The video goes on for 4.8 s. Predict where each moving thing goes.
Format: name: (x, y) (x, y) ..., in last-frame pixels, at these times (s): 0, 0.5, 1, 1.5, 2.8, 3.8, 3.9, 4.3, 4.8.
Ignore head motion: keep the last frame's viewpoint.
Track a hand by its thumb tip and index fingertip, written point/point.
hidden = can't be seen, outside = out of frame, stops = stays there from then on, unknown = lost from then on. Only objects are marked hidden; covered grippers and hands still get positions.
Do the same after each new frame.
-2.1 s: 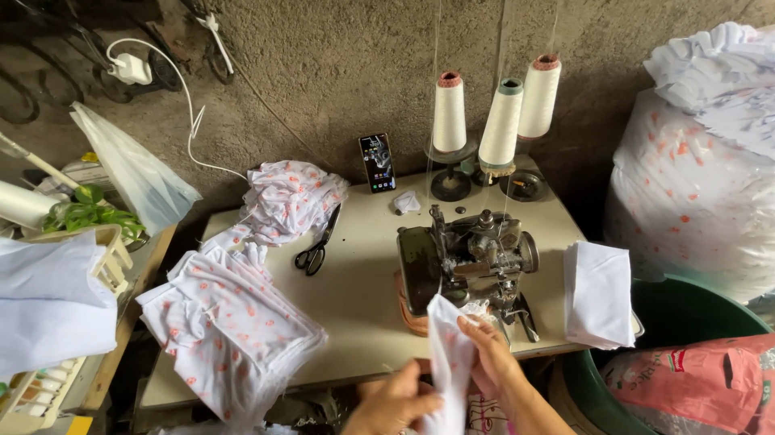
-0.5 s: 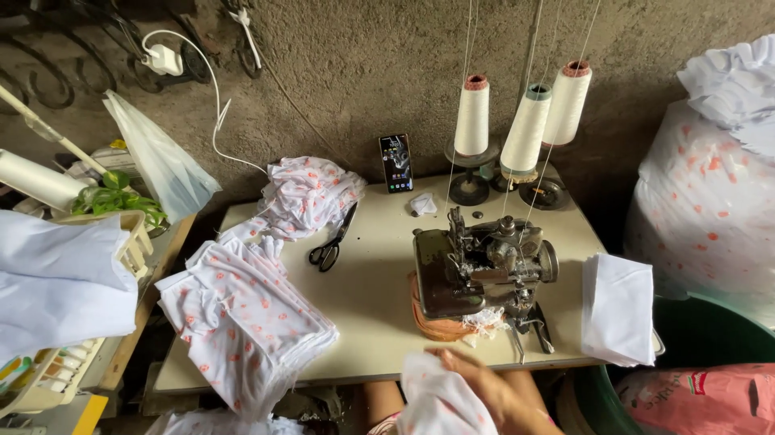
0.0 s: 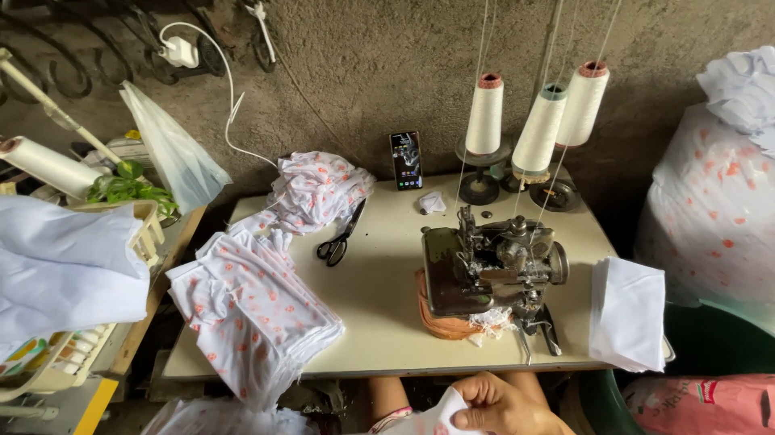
white baby pants with orange print: (434, 419) (313, 376) (201, 283) (242, 303) (247, 310) stops
white baby pants with orange print: hidden hidden hidden hidden (351, 267) (371, 288) (370, 292) (370, 298) (366, 291)
large bunch of orange-print fabric pieces: (322, 187) (322, 187) (322, 187) (322, 187) (322, 187) (322, 172) (314, 157) (325, 134) (350, 227)
right hand: (455, 416)/(445, 426) (345, 308)/(338, 300) (268, 268)/(268, 251) (343, 329)/(342, 321) (378, 352)/(380, 327) (380, 335)/(374, 328) (361, 346)/(372, 329) (372, 349)/(373, 330) (366, 339)/(372, 325)

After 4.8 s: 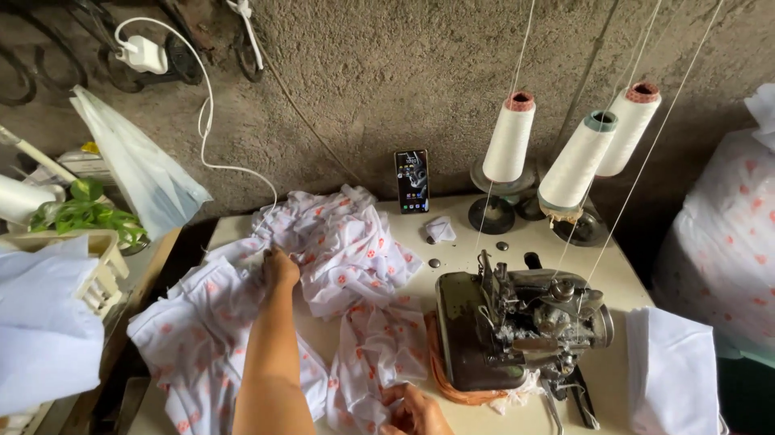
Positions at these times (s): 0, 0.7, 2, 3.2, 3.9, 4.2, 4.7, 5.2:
white baby pants with orange print: (375, 356) (377, 363) outside outside outside outside outside outside
small crumpled orange-print fabric: (285, 220) (292, 172) (375, 347) (376, 402) stops
left hand: (290, 254)/(278, 250) (235, 103)/(241, 114) (386, 383)/(383, 353) outside outside outside outside outside
right hand: (377, 425)/(383, 400) (381, 431)/(383, 411) outside outside outside outside outside outside

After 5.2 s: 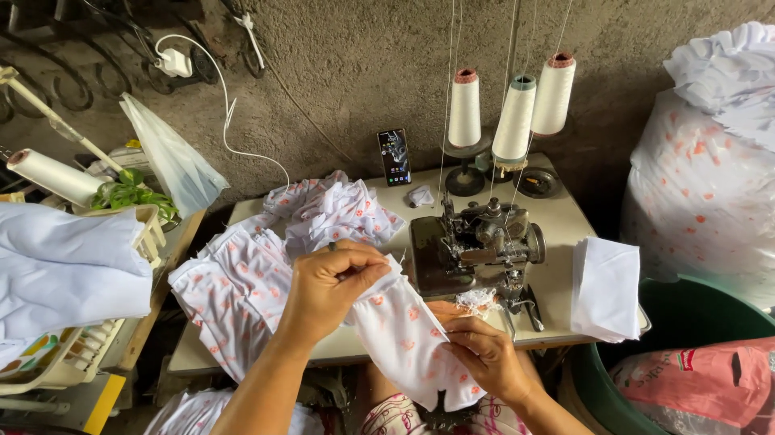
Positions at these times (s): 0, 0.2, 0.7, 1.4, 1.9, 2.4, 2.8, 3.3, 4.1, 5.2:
white baby pants with orange print: (406, 332) (408, 332) (427, 330) (458, 340) (460, 340) (453, 343) (445, 329) (447, 322) (449, 298) (441, 292)
left hand: (386, 271)/(386, 265) (373, 274)/(373, 266) (425, 254)/(425, 247) (452, 312)/(453, 271) (451, 297)/(455, 269) (455, 286)/(457, 275) (460, 292)/(457, 270) (461, 292)/(458, 278) (458, 277)/(433, 241) (425, 345)/(425, 347)
right hand: (446, 346)/(444, 339) (449, 352)/(450, 350) (453, 369)/(459, 356) (479, 387)/(481, 384) (484, 380)/(486, 375) (470, 372)/(471, 371) (467, 346)/(469, 349) (466, 320)/(466, 322) (471, 315)/(463, 317) (485, 345)/(465, 346)

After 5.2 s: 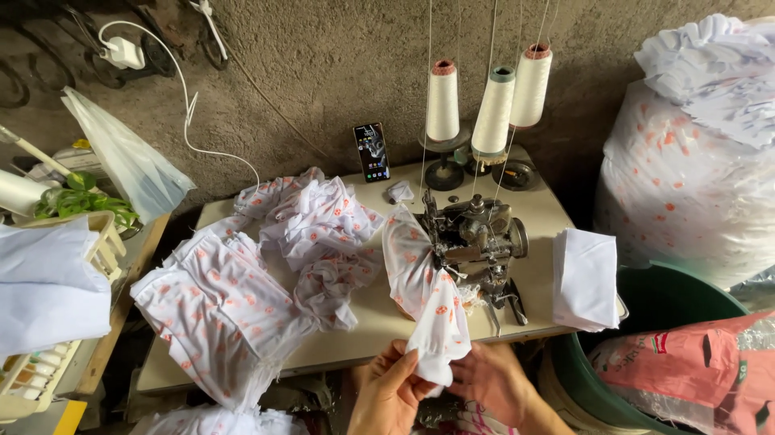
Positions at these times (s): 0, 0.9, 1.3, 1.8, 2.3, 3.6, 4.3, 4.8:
white baby pants with orange print: (426, 296) (430, 296) (430, 295) (434, 293) (434, 314) (407, 281) (400, 262) (401, 258)
left hand: (412, 353)/(412, 355) (480, 363)/(475, 361) (489, 369)/(490, 361) (475, 390)/(482, 371) (396, 304)/(403, 318) (441, 300)/(435, 275) (446, 298)/(438, 281) (441, 288)/(440, 272)
right hand: (472, 347)/(452, 348) (496, 359)/(499, 349) (501, 373)/(499, 366) (503, 366)/(524, 376) (522, 375)/(519, 355) (453, 334)/(456, 343) (438, 344)/(438, 344) (439, 332)/(445, 328)

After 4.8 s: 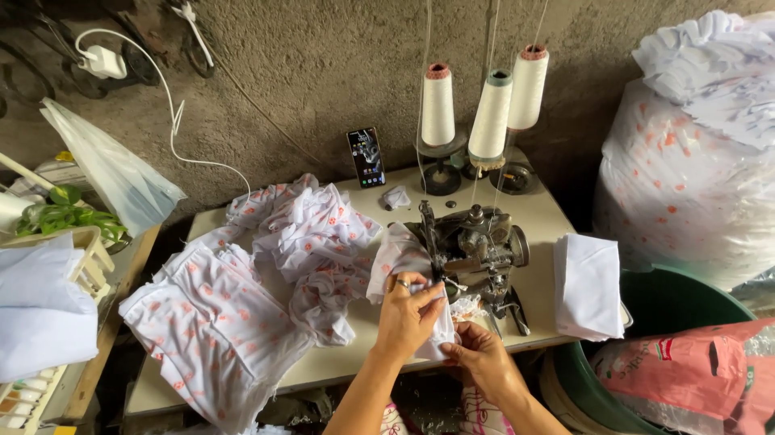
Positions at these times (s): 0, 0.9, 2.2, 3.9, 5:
white baby pants with orange print: (402, 268) (407, 278) (409, 272) (449, 364) (394, 411)
left hand: (444, 299)/(442, 283) (459, 346)/(454, 344) (401, 227)/(399, 232) (442, 412)/(418, 369) unknown
right hand: (443, 344)/(449, 340) (454, 351)/(450, 335) (448, 305)/(442, 289) (448, 345)/(447, 352) (419, 367)/(386, 374)

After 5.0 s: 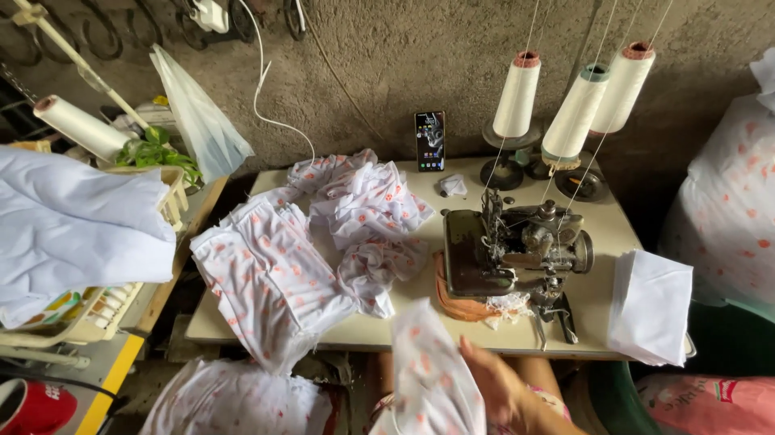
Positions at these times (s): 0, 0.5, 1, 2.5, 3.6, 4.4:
white baby pants with orange print: (426, 381) (395, 411) (312, 335) (266, 271) stops
clump of white fabric trimmings: (509, 306) (509, 306) (509, 306) (503, 302) (559, 320) (525, 312)
right hand: (464, 341)/(427, 343) (466, 421)/(449, 419) (333, 247)/(330, 233) (515, 285)/(517, 267) (568, 327)/(561, 309) (529, 317)/(526, 306)

